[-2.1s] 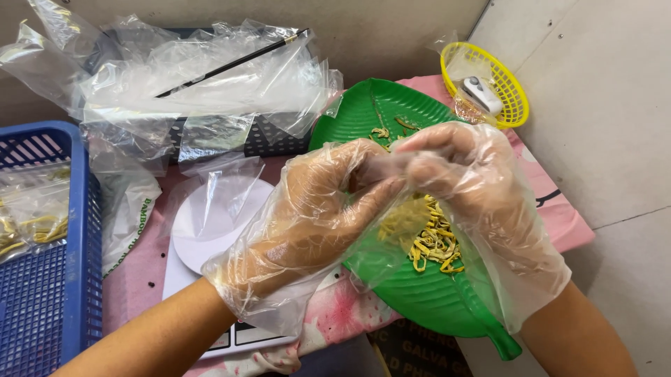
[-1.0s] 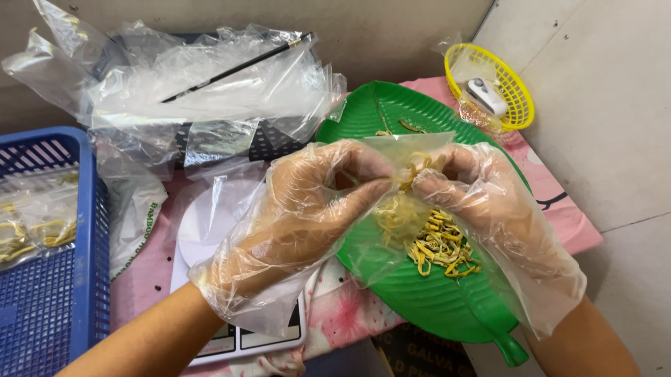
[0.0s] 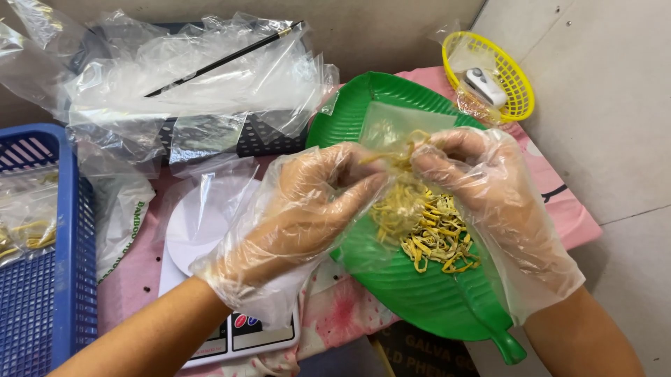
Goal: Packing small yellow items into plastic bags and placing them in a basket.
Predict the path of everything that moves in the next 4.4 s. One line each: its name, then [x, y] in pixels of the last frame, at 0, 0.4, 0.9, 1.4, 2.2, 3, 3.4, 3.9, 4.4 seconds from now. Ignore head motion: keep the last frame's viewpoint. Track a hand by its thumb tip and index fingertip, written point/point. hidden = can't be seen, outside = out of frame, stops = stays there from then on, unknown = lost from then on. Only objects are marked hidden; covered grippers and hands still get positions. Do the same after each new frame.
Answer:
clear plastic bag of yellow strips: [404, 176] [417, 134] [384, 196] [377, 178] [388, 159] [390, 154] [395, 189] [393, 198] [390, 217]
left hand: [381, 175]/[380, 184] [362, 164]/[356, 148] [332, 159]/[398, 172] [362, 181]/[383, 141] [351, 155]/[392, 142] [364, 170]/[377, 148] [369, 182]/[391, 180] [363, 197]/[385, 199] [354, 218]/[379, 215]
right hand: [416, 158]/[413, 158] [447, 111]/[450, 108] [429, 216]/[408, 205] [410, 237]/[392, 223] [403, 179]/[407, 176] [450, 155]/[437, 137] [394, 165]/[393, 129] [458, 133]/[430, 119] [423, 213]/[435, 210]

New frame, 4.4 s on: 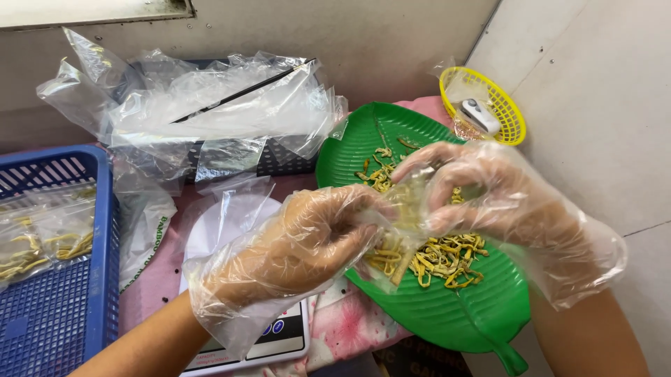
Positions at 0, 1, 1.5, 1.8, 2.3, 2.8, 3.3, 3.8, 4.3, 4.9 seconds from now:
clear plastic bag of yellow strips: [398, 230] [401, 209] [404, 208] [397, 224] [396, 208] [396, 198] [399, 190] [402, 185] [406, 189] [416, 189]
left hand: [366, 231]/[388, 228] [376, 219]/[387, 201] [368, 217]/[385, 200] [372, 219]/[392, 198] [374, 213]/[387, 198] [369, 213]/[376, 195] [371, 209]/[373, 188] [369, 209]/[368, 190] [383, 218]/[382, 214] [383, 209]/[372, 204]
right hand: [428, 226]/[439, 224] [439, 167]/[426, 151] [507, 157]/[463, 170] [441, 204]/[427, 203] [421, 200]/[385, 178] [475, 143]/[438, 151] [432, 179]/[448, 133] [446, 223]/[521, 144] [424, 226]/[427, 197] [438, 219]/[449, 199]

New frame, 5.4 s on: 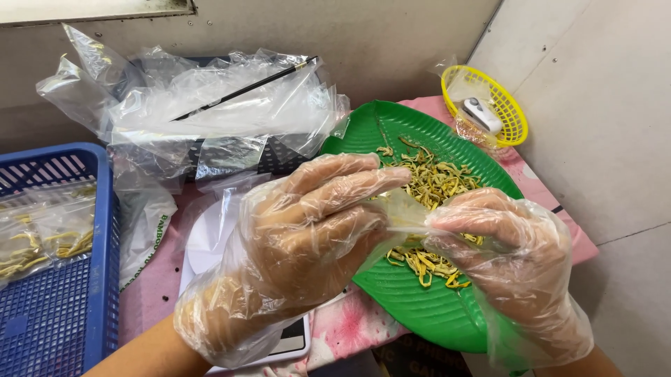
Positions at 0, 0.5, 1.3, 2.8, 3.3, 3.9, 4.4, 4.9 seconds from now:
clear plastic bag of yellow strips: [404, 218] [425, 232] [392, 218] outside [68, 252] [74, 244] [77, 244] [76, 238]
left hand: [398, 227]/[369, 225] [396, 216]/[374, 220] [360, 206]/[361, 219] outside [22, 258]/[25, 266] [33, 240]/[19, 258] [63, 248]/[38, 260] [44, 254]/[25, 262]
right hand: [434, 240]/[438, 224] [456, 219]/[466, 222] [406, 236]/[398, 194] outside/[13, 263] [59, 250]/[73, 249] [44, 233]/[66, 235] [52, 224]/[79, 230] [56, 204]/[90, 217]

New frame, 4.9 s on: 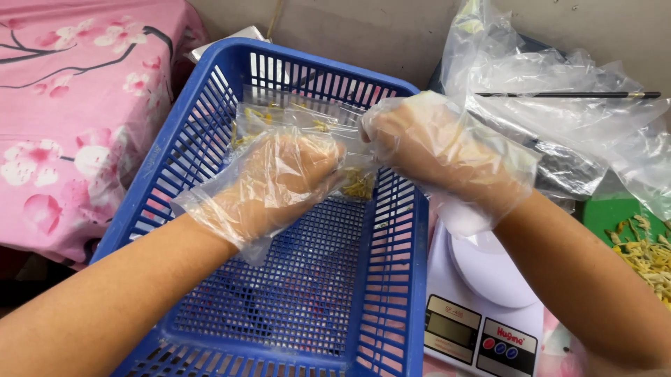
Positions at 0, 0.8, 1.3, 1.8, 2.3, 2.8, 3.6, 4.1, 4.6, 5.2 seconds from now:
clear plastic bag of yellow strips: [354, 168] [348, 161] [344, 158] stops
clear plastic bag: hidden hidden hidden [585, 139] outside outside [596, 240] [608, 268] outside outside
empty clear plastic bag: hidden hidden hidden hidden [626, 176] [666, 208] [637, 194] [637, 194] [657, 138] outside
left hand: [342, 174]/[324, 173] [532, 131]/[537, 113] [539, 168]/[542, 135] [552, 176]/[556, 134] [654, 188]/[661, 150] outside [558, 215]/[557, 219] [582, 220]/[574, 237] outside outside
right hand: [374, 135]/[388, 159] [549, 165]/[530, 139] [564, 160]/[568, 132] [622, 133]/[627, 138] outside outside [610, 281]/[617, 234] [640, 256]/[634, 259] outside outside

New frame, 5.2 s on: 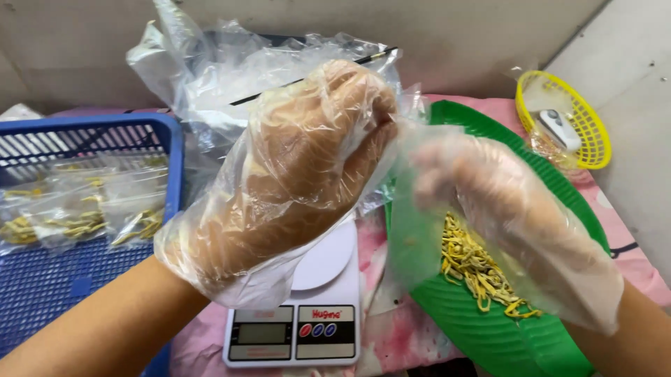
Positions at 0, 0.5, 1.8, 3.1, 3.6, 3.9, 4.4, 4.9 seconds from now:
clear plastic bag: [419, 199] [513, 221] [525, 225] [475, 247] [488, 250] [485, 248] stops
left hand: [389, 121]/[382, 119] [479, 143]/[491, 161] [515, 218]/[507, 222] [466, 245]/[462, 258] [475, 237]/[470, 252] [471, 235]/[470, 249] [470, 233]/[468, 245] [474, 231]/[468, 241]
right hand: [431, 161]/[416, 180] [524, 211]/[530, 233] [525, 247]/[526, 233] [496, 298]/[495, 276] [503, 263]/[504, 246] [511, 254]/[504, 224] [528, 232]/[518, 225] [523, 243]/[520, 230]

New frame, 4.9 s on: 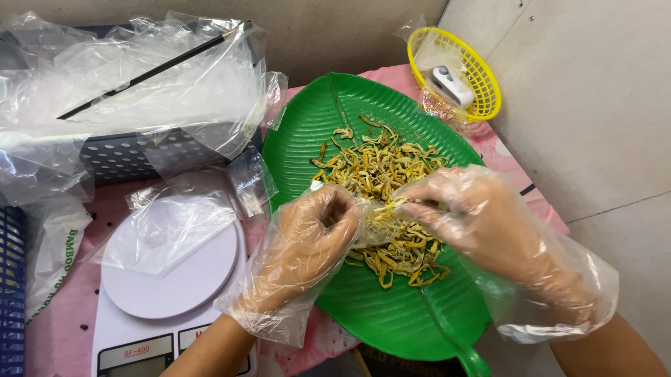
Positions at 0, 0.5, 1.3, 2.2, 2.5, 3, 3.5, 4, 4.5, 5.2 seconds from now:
clear plastic bag: [372, 222] [366, 221] [361, 214] [366, 186] [354, 176] [342, 152] [357, 185] [361, 203] [363, 196] [370, 208]
pinch of yellow strips: [389, 208] [370, 214] hidden hidden hidden hidden hidden hidden hidden hidden
left hand: [354, 212]/[353, 223] [350, 210]/[351, 224] [347, 195]/[349, 208] [358, 202]/[357, 181] [339, 166]/[349, 180] [322, 128]/[337, 137] [350, 191]/[354, 192] [351, 183]/[353, 191] [365, 191]/[366, 188] [358, 183]/[356, 191]
right hand: [400, 216]/[399, 201] [389, 218]/[378, 193] [360, 198]/[373, 194] [375, 153]/[379, 155] [403, 155]/[403, 109] [362, 222]/[367, 223] [368, 215]/[366, 203] [375, 203]/[371, 202] [365, 203]/[385, 191] [376, 191]/[366, 192]

